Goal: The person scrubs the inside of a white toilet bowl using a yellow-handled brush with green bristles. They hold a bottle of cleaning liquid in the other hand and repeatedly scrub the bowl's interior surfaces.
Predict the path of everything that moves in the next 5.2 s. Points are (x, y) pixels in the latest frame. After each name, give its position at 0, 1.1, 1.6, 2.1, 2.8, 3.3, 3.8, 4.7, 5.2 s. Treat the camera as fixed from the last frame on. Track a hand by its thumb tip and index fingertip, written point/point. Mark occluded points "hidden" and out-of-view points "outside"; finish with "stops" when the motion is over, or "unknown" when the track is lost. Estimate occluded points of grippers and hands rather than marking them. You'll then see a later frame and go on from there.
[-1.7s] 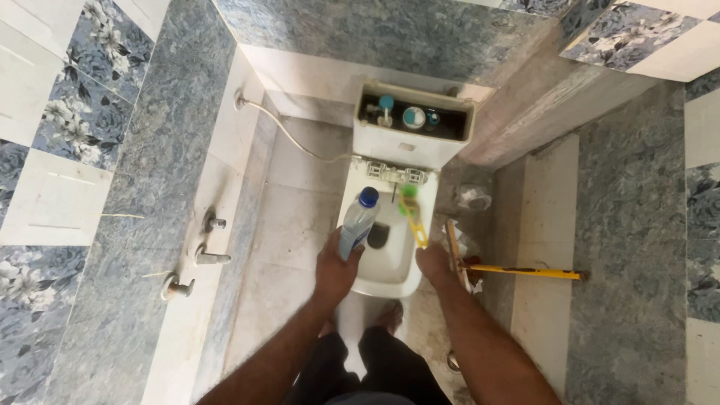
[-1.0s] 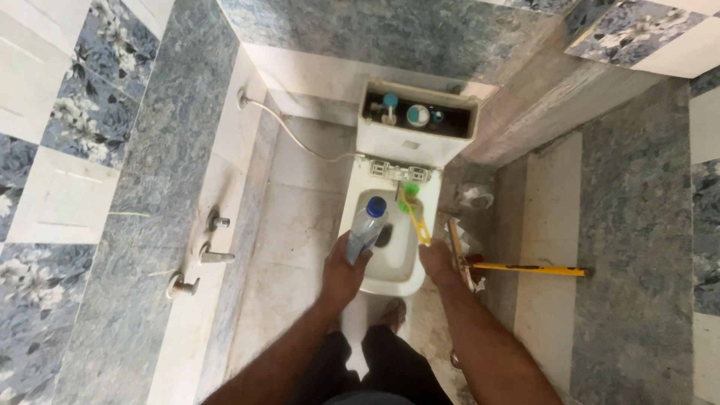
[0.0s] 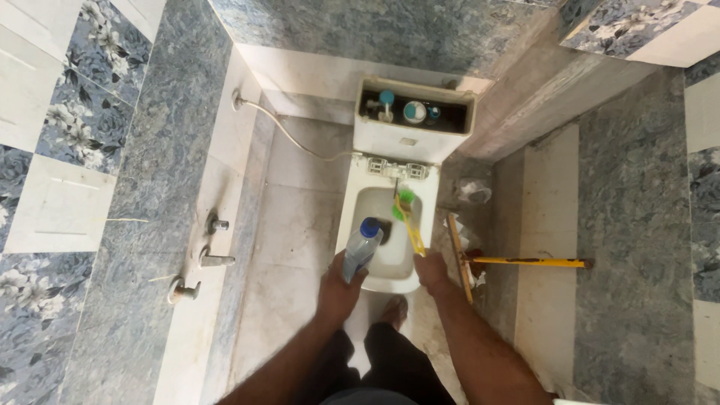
yellow toilet brush with green bristles: (409, 223) (383, 217) (375, 214) (370, 214) (369, 227) (367, 277) (370, 295) (397, 301) (382, 304)
clear cleaner bottle with blue cap: (360, 249) (334, 258) (311, 265) (303, 267) (302, 278) (309, 294) (315, 307) (327, 312) (327, 314)
left hand: (364, 271)/(349, 249) (338, 279)/(325, 256) (315, 286)/(305, 264) (305, 288)/(297, 265) (303, 299)/(297, 276) (305, 321)/(303, 296) (308, 334)/(306, 306) (322, 336)/(317, 308) (320, 340)/(317, 309)
right hand: (415, 254)/(420, 258) (387, 245)/(386, 250) (382, 236)/(386, 244) (377, 235)/(384, 239) (373, 259)/(384, 256) (361, 332)/(373, 315) (380, 332)/(385, 333) (394, 335)/(404, 336) (388, 348)/(394, 342)

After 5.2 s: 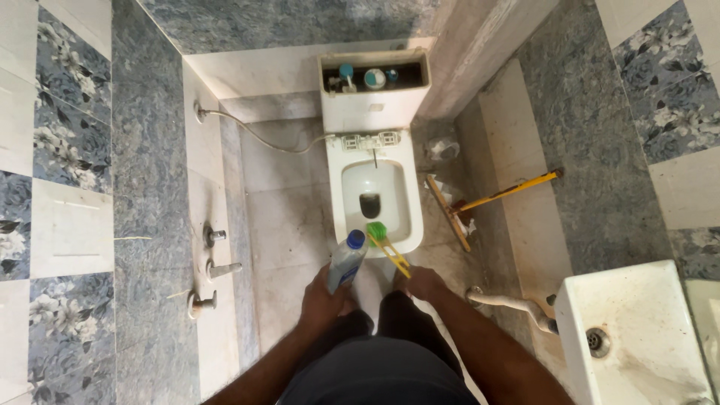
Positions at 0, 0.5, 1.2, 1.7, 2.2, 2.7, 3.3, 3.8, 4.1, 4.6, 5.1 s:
yellow toilet brush with green bristles: (389, 250) (406, 249) (425, 240) (422, 239) (428, 226) (430, 220) (436, 198) (436, 201) (431, 182) (433, 177) (431, 166)
clear cleaner bottle with blue cap: (345, 261) (347, 251) (350, 239) (371, 237) (381, 242) (394, 245) (395, 245) (405, 229) (406, 230) (404, 223) (402, 224)
left hand: (346, 283)/(335, 260) (351, 272)/(340, 254) (360, 259)/(346, 248) (383, 252)/(363, 237) (393, 260)/(375, 247) (406, 263)/(387, 253) (409, 263)/(390, 251) (415, 245)/(397, 235) (415, 248)/(395, 234) (414, 240)/(394, 228) (411, 239)/(385, 230)
right hand: (406, 285)/(409, 280) (416, 275)/(422, 274) (447, 267)/(452, 262) (448, 258)/(452, 256) (457, 251)/(458, 248) (464, 244)/(465, 240) (461, 229)/(465, 224) (459, 236)/(459, 234) (453, 212)/(452, 207) (450, 207)/(455, 211) (450, 200)/(451, 202)

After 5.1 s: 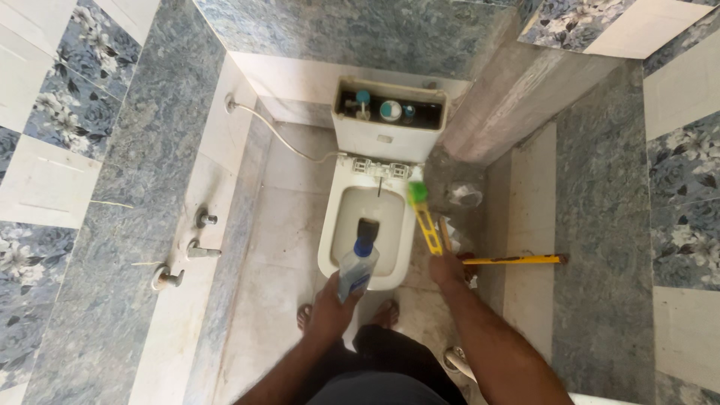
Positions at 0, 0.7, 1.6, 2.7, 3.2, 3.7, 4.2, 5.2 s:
yellow toilet brush with green bristles: (425, 218) (422, 219) (425, 242) (410, 299) (389, 313) (361, 305) (346, 294) (336, 290)
clear cleaner bottle with blue cap: (357, 271) (356, 268) (355, 268) (329, 278) (302, 275) (285, 267) (271, 268) (264, 275)
left hand: (359, 290)/(339, 272) (358, 288)/(340, 268) (357, 289)/(345, 268) (327, 302)/(317, 276) (297, 301)/(292, 277) (282, 292)/(275, 270) (270, 293)/(264, 272) (262, 300)/(257, 280)
right hand: (433, 259)/(436, 261) (436, 257)/(441, 253) (433, 282)/(443, 275) (415, 339)/(425, 338) (388, 353)/(401, 354) (363, 349)/(370, 352) (359, 334)/(365, 332) (349, 331)/(359, 323)

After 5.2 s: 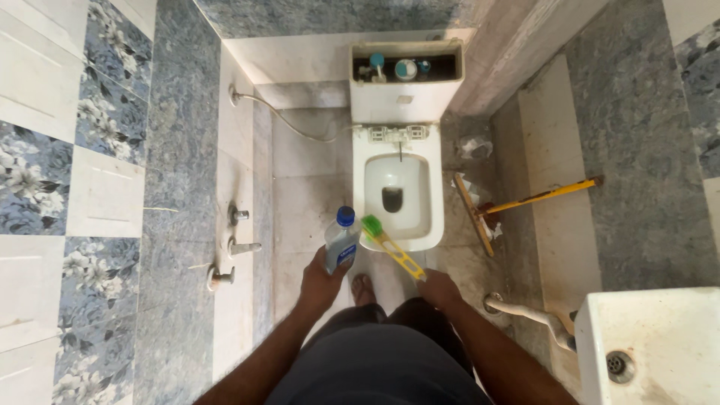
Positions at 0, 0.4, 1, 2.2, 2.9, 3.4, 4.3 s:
yellow toilet brush with green bristles: (394, 249) (415, 259) (438, 260) (457, 245) (453, 248) (456, 237) (451, 209)
clear cleaner bottle with blue cap: (341, 240) (354, 241) (368, 243) (373, 242) (376, 242) (375, 241) (375, 229)
left hand: (347, 262)/(333, 246) (357, 263)/(343, 244) (368, 266)/(356, 248) (373, 266)/(361, 247) (377, 264)/(363, 244) (375, 263)/(362, 243) (375, 249)/(365, 229)
right hand: (418, 282)/(423, 274) (432, 293)/(441, 292) (456, 296)/(463, 289) (461, 285)/(477, 283) (458, 288)/(472, 281) (460, 272)/(470, 269) (460, 239)/(470, 233)

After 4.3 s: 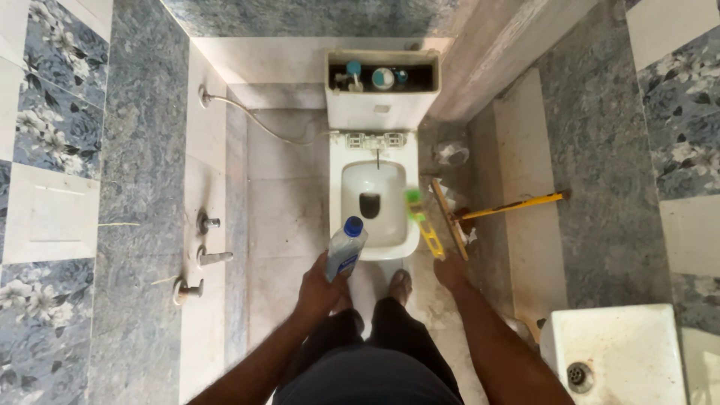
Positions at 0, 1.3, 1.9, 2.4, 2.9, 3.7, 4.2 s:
yellow toilet brush with green bristles: (425, 224) (433, 167) (421, 167) (421, 167) (440, 192) (437, 249) (424, 267)
clear cleaner bottle with blue cap: (344, 250) (374, 237) (374, 235) (370, 235) (372, 242) (358, 263) (345, 265)
left hand: (344, 271)/(334, 250) (382, 256)/(366, 242) (383, 254)/(365, 240) (380, 255)/(362, 241) (379, 261)/(361, 248) (364, 286)/(345, 266) (350, 291)/(334, 270)
right hand: (433, 255)/(444, 248) (444, 198)/(446, 200) (434, 193)/(439, 195) (433, 198)/(438, 195) (453, 222)/(457, 220) (453, 280)/(459, 276) (447, 300)/(453, 290)

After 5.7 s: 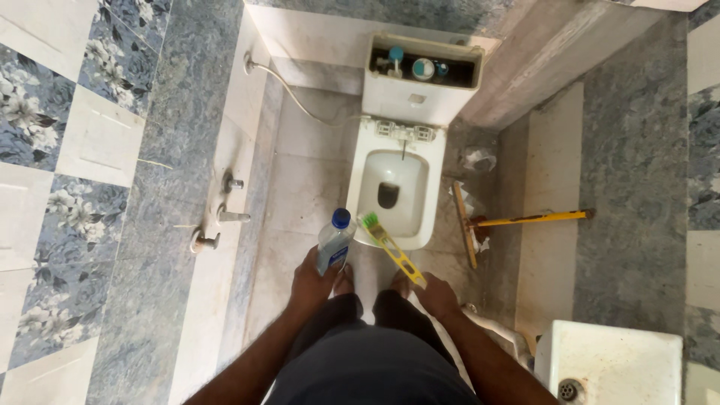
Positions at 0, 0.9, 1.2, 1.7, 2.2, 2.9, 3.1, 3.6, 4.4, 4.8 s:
yellow toilet brush with green bristles: (394, 250) (369, 159) (371, 139) (398, 217) (390, 208) (395, 215) (414, 188) (386, 174) (408, 179) (404, 169)
clear cleaner bottle with blue cap: (334, 241) (328, 230) (330, 225) (337, 228) (340, 231) (350, 231) (351, 231) stops
left hand: (336, 264)/(325, 245) (331, 247)/(321, 232) (335, 242)/(324, 229) (342, 242)/(332, 229) (346, 245)/(335, 235) (355, 245)/(346, 234) (356, 245)/(347, 233) (358, 243)/(347, 234) (364, 247)/(352, 239) (363, 245)/(352, 241)
right hand: (413, 285)/(422, 277) (382, 187)/(388, 179) (383, 170)/(387, 170) (407, 245)/(412, 244) (391, 236)/(395, 240) (415, 234)/(418, 235) (422, 211)/(425, 214) (401, 203)/(400, 200) (398, 214)/(397, 210) (387, 197)/(387, 193)

